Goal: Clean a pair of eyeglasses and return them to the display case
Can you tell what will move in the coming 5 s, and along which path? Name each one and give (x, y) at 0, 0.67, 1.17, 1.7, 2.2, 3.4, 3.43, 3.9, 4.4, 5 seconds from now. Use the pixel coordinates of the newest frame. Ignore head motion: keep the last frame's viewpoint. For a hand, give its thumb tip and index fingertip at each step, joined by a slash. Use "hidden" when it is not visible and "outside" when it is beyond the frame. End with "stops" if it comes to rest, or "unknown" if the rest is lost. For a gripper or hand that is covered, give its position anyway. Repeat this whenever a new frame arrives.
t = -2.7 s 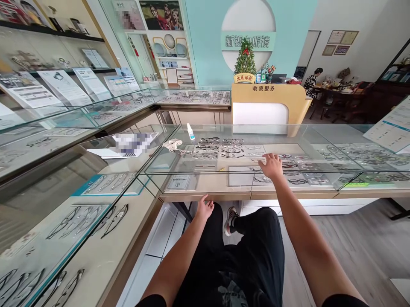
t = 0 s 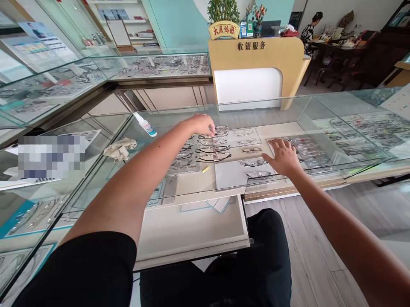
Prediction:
thin wire eyeglasses bunch: (215, 132) (220, 147) (228, 208) (212, 150) hidden (226, 137) (226, 137) (228, 136) (224, 138) (224, 138)
left hand: (212, 136)/(212, 134) (196, 148)/(195, 146) (220, 214)/(219, 218) (215, 161)/(216, 161) unknown

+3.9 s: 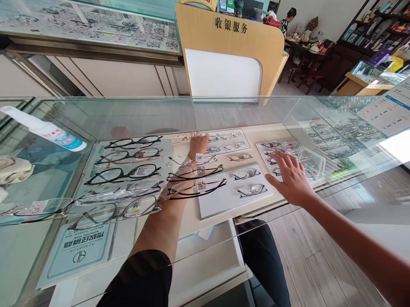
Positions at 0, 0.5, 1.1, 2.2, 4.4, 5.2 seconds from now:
metal and dark eyeglasses bunch: (195, 167) (195, 167) (195, 167) hidden hidden (220, 178)
right hand: (267, 173)/(268, 157) (264, 171)/(265, 154) (259, 165)/(262, 149) (258, 164)/(261, 149) (261, 167)/(263, 151) (260, 166)/(263, 150)

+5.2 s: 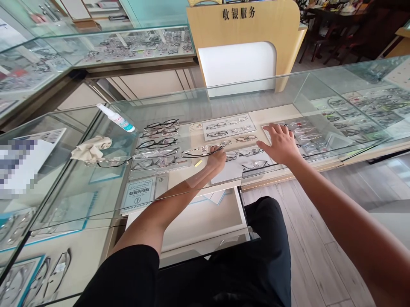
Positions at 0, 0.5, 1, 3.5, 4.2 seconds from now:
eyeglasses with black temples: (202, 153) (202, 153) (202, 153) (219, 166) (227, 172)
left hand: (222, 158)/(224, 161) (223, 159)/(226, 158) (226, 205)/(215, 215) (205, 167)/(210, 161) (226, 177)/(227, 178)

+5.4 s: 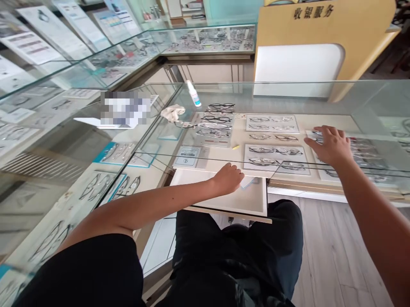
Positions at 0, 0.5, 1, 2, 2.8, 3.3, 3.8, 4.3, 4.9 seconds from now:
clear and gray eyeglasses bunch: (213, 130) (213, 130) (210, 129) (198, 188) (225, 164) (225, 163) (226, 163) (222, 162) (222, 162)
left hand: (237, 181)/(235, 180) (192, 174)/(194, 177) (199, 187)/(197, 188) (205, 182)/(201, 184) (182, 183)/(177, 189) stops
right hand: (305, 138)/(314, 129) (294, 134)/(290, 129) (217, 134)/(219, 132) (211, 192)/(214, 194) (227, 166)/(230, 169) (227, 165)/(229, 164) (228, 162)/(230, 159) (207, 189)/(218, 193) (224, 124)/(229, 123)

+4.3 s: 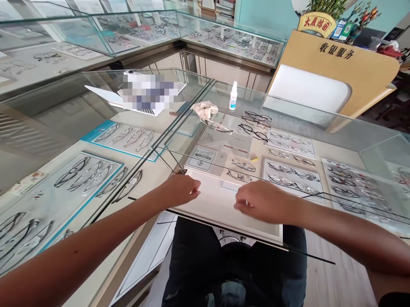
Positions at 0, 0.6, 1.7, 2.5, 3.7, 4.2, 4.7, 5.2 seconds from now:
dark-rimmed eyeglasses bunch: (254, 128) (252, 123) (232, 176) (233, 151) (239, 141) (240, 142) (239, 143) (236, 141)
left hand: (197, 190)/(189, 195) (198, 189)/(191, 193) (198, 192)/(191, 194) (196, 195)/(189, 198) (194, 207)/(190, 209) (194, 206)/(191, 208) (194, 208)/(190, 210) (193, 205)/(190, 206)
right hand: (234, 203)/(244, 209) (252, 133)/(256, 133) (242, 185)/(246, 185) (234, 159)/(234, 161) (240, 143)/(240, 147) (242, 140)/(242, 135) (242, 139)/(239, 136) (239, 138)/(239, 133)

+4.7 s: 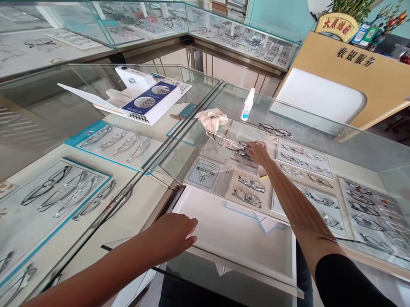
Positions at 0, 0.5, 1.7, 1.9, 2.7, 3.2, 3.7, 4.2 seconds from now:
black-rimmed eyeglasses: (275, 130) (275, 130) (269, 127) (262, 145) (243, 165) (251, 141) (246, 141) (251, 142)
left hand: (193, 237)/(188, 237) (192, 233)/(189, 232) (196, 219)/(189, 220) (196, 220)/(190, 221) (193, 225)/(188, 225) (192, 236)/(187, 235) (192, 235)/(187, 236) (195, 224)/(189, 224)
right hand: (250, 150)/(247, 145) (248, 149)/(247, 143) (270, 136)/(268, 134) (269, 160)/(263, 149) (241, 174)/(241, 170) (249, 141)/(249, 143) (250, 140)/(249, 145) (214, 215)/(207, 217)

